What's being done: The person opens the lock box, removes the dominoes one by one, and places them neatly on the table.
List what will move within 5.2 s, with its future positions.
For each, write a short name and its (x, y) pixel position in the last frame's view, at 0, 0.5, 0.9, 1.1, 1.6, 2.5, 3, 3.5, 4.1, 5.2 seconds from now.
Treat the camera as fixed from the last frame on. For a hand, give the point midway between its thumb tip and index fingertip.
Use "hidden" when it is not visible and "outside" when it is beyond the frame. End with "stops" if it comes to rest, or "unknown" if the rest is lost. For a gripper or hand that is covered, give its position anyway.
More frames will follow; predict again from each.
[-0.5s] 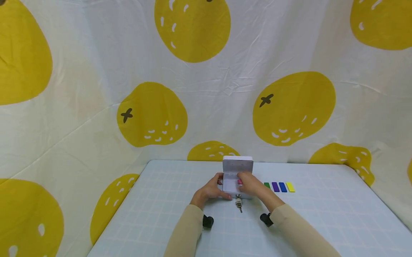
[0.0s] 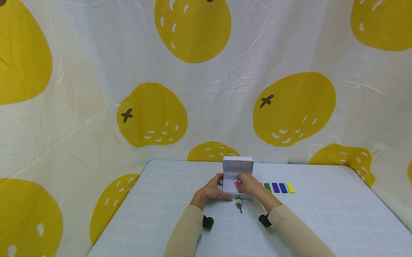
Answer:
pink domino: (238, 185) (236, 185) (234, 185) (234, 185) (234, 184) (238, 181) (248, 181) (254, 184) (266, 184) (294, 184)
right hand: (236, 186) (234, 188) (233, 189) (232, 189) (233, 186) (237, 185) (246, 185) (252, 186) (266, 189) (295, 187)

